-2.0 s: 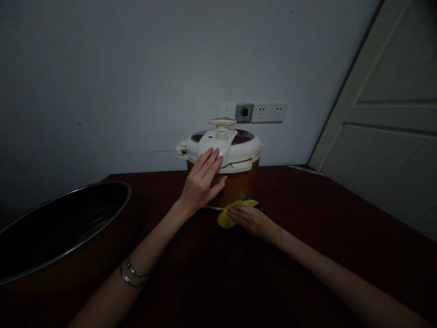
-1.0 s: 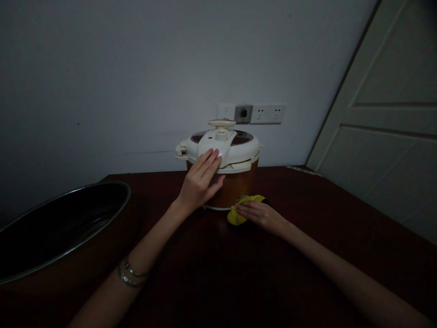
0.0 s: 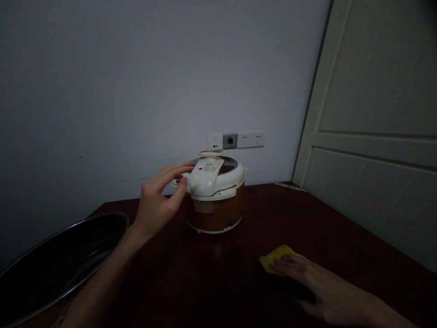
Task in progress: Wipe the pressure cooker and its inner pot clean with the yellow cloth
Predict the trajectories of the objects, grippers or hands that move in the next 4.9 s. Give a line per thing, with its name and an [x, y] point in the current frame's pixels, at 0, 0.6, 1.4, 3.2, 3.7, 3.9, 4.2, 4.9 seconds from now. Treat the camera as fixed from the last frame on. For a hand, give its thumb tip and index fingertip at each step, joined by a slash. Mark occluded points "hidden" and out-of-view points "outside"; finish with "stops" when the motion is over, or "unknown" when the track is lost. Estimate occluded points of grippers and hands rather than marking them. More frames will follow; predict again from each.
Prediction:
white-lidded pressure cooker: [214, 192] [214, 192] [211, 193] [216, 199] [217, 198] [216, 199] [216, 203] [215, 203]
left hand: [187, 180]/[195, 171] [168, 163]/[163, 167] [179, 170]/[180, 185] [206, 197]/[217, 208] [210, 197]/[222, 209] [213, 196]/[218, 209] [212, 197]/[214, 210] [187, 224]/[173, 208]
right hand: [300, 298]/[274, 266] [259, 196]/[256, 192] [246, 162]/[248, 173] unknown

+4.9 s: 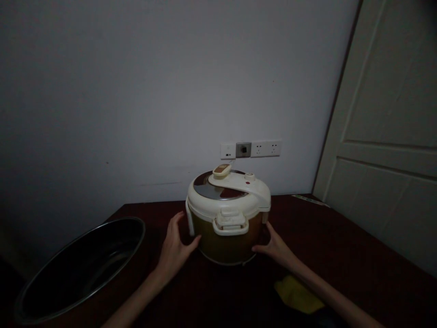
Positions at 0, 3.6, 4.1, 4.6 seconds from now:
white-lidded pressure cooker: [228, 215] [224, 206] stops
yellow cloth with dark backing: [299, 296] [255, 221] [256, 218] [219, 232]
right hand: [252, 246]/[257, 215] [248, 222]/[255, 209] [252, 221]/[256, 209] [214, 242]/[201, 234]

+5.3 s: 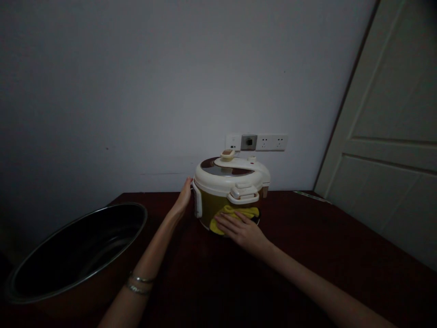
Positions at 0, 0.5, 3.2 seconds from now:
yellow cloth with dark backing: [234, 219] [228, 231] [246, 195]
right hand: [230, 231]/[216, 225] [222, 244]/[214, 238] [238, 202]/[231, 188]

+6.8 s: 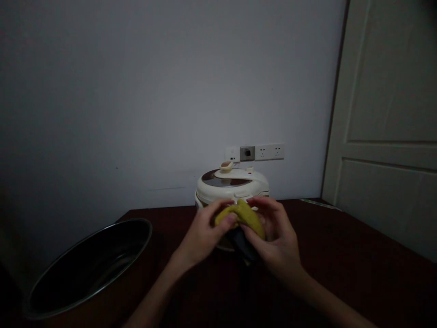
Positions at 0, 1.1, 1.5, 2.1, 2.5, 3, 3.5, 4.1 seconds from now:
yellow cloth with dark backing: [240, 228] [191, 186] [209, 206] [252, 236] [266, 220] [249, 236] [210, 208] [248, 189]
left hand: [232, 213]/[232, 204] [194, 189]/[198, 188] [211, 228]/[215, 206] [254, 262]/[264, 252] [267, 238]/[271, 231] [248, 254]/[262, 248] [217, 230]/[222, 215] [254, 201]/[259, 191]
right hand: [247, 223]/[254, 202] [316, 216]/[313, 216] [311, 216]/[308, 216] [308, 217]/[305, 215] [308, 218]/[306, 216] [307, 221]/[304, 218] stops

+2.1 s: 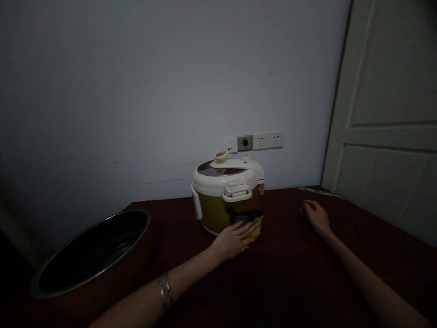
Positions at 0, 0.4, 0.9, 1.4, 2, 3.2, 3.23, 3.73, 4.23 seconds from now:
yellow cloth with dark backing: [247, 223] [263, 208] [245, 223] [205, 198] [241, 177] [243, 176] [243, 177] [223, 187] [232, 175]
left hand: [248, 247]/[258, 238] [263, 225]/[267, 218] [243, 240]/[257, 234] [213, 218]/[217, 204] [246, 188]/[252, 179] [256, 196]/[259, 187] [254, 197]/[258, 189] [229, 205]/[236, 196] [259, 187]/[255, 171]
right hand: [304, 204]/[302, 202] [304, 205]/[302, 203] [303, 208]/[301, 205] [301, 209]/[298, 206] [300, 210]/[298, 206] [299, 211]/[295, 208] stops

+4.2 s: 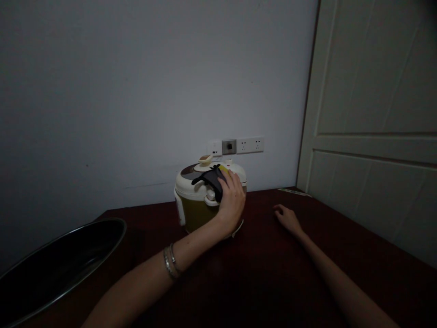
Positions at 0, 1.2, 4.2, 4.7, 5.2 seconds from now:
yellow cloth with dark backing: [216, 179] [220, 229] [176, 194] [191, 216] [209, 241]
left hand: [241, 190]/[238, 175] [217, 239]/[237, 234] [172, 182]/[179, 181] unknown

